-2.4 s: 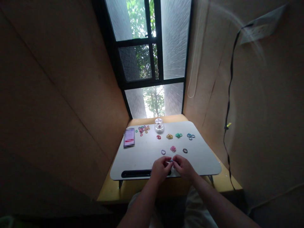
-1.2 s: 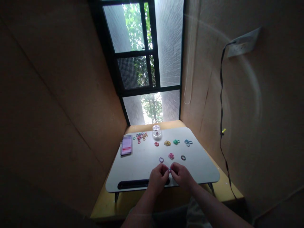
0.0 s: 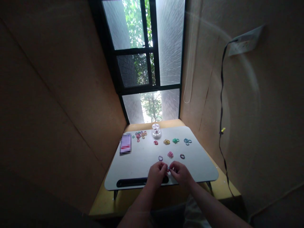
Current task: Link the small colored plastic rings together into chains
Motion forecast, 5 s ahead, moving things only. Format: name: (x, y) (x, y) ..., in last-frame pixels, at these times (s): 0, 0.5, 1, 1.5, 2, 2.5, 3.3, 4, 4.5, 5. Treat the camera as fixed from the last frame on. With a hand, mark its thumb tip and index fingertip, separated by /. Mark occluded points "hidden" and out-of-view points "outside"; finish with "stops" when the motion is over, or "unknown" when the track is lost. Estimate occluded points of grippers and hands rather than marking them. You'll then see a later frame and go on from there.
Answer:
left hand: (166, 165)/(167, 169) (167, 169)/(167, 167) (168, 169)/(167, 166) (168, 168)/(167, 165) (167, 168)/(167, 167) (168, 169)/(167, 167) (170, 170)/(169, 168) (169, 170)/(167, 167) stops
right hand: (171, 170)/(171, 171) (171, 170)/(169, 168) (170, 169)/(169, 168) (171, 168)/(171, 168) (170, 169)/(170, 165) (171, 168)/(171, 169) (172, 169)/(171, 169) (170, 169)/(169, 169) (170, 169)/(172, 170) (170, 169)/(173, 171)

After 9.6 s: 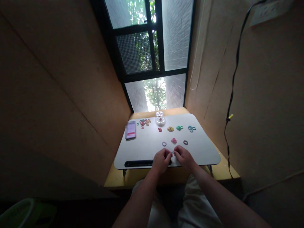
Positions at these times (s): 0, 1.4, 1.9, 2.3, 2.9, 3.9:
small blue plastic ring: (173, 153) (185, 138) (192, 128) stops
left hand: (171, 154)/(170, 156) (171, 154)/(171, 156) (172, 153)/(171, 156) (172, 153)/(171, 156) (166, 149)/(166, 149) (151, 132)/(148, 130)
right hand: (174, 152)/(175, 154) (186, 138)/(187, 139) (189, 129)/(192, 130) (196, 127)/(195, 128) (195, 136)/(195, 136) (193, 135)/(194, 136)

